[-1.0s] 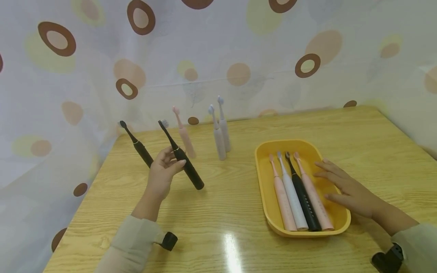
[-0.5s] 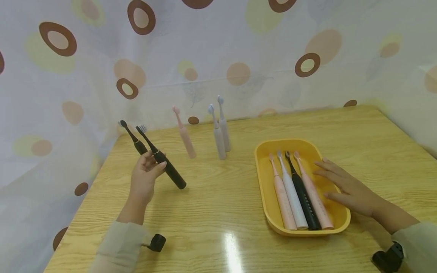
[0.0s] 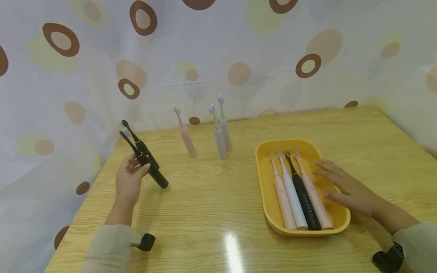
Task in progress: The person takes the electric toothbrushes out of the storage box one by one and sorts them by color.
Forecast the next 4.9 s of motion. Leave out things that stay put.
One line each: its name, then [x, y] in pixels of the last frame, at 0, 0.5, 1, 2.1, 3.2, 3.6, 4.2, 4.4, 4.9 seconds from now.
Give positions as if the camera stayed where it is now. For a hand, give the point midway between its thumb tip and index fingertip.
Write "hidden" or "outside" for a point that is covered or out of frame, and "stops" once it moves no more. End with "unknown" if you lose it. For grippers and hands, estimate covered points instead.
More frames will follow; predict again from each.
black electric toothbrush: [145, 162] [135, 160] [128, 159] [131, 156] stops
left hand: [154, 157] [143, 155] [136, 154] [139, 151] [140, 153] [140, 153] [128, 152] [133, 152] [154, 153]

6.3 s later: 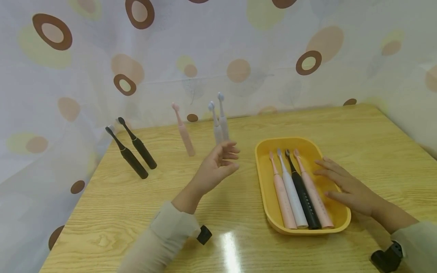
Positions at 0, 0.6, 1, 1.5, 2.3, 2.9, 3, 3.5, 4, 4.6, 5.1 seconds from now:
pink electric toothbrush: [281, 190] [281, 190] [281, 190] [281, 190] [281, 190] [281, 190] [281, 190] [280, 190] [281, 189] [285, 185] [287, 183]
left hand: [242, 153] [269, 164] [279, 168] [283, 164] [285, 156] [285, 156] [284, 154] [282, 153] [286, 156] [291, 155] [289, 159]

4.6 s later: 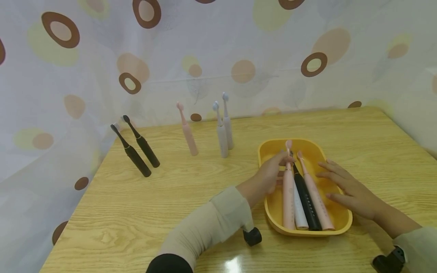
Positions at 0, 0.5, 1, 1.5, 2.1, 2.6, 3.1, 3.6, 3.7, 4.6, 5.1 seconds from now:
pink electric toothbrush: [288, 187] [290, 185] [293, 186] [299, 188] [292, 180] [269, 167] [239, 155] [220, 151] [219, 151] [195, 144] [189, 142]
left hand: [295, 157] [293, 160] [297, 171] [303, 186] [295, 172] [272, 157] [243, 150] [225, 147] [224, 146] [201, 140] [196, 139]

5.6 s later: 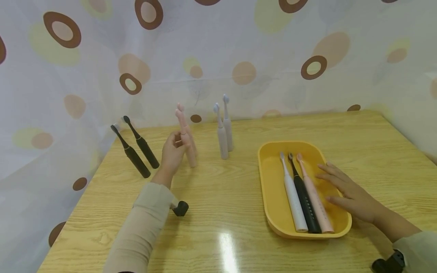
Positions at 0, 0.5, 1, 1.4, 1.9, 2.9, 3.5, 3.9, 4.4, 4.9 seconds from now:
left hand: [193, 138] [193, 138] [193, 138] [193, 138] [184, 137] [211, 152] [241, 161] [258, 164] [276, 170] [288, 174]

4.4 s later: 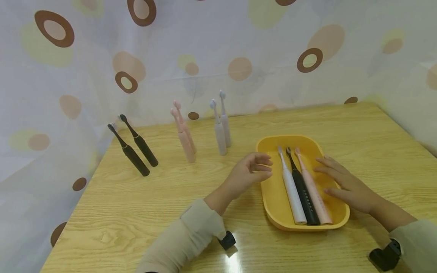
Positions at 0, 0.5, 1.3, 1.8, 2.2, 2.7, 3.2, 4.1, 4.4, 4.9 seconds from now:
white electric toothbrush: [290, 186] [290, 186] [290, 186] [289, 186] [289, 185] [288, 185] [289, 184] [295, 180] stops
left hand: [274, 165] [286, 168] [293, 167] [294, 166] [293, 160] [296, 161] [298, 158] [301, 158] [303, 163] [301, 164]

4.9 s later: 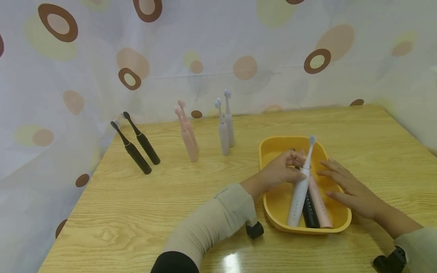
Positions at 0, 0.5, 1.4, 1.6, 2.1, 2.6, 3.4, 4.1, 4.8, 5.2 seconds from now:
white electric toothbrush: [302, 183] [306, 185] [284, 161] [279, 158] [264, 151] [242, 141] [226, 141] [227, 140] [229, 136] [230, 136]
left hand: [307, 167] [313, 175] [287, 149] [282, 147] [267, 142] [247, 136] [233, 135] [233, 135] [235, 131] [235, 131]

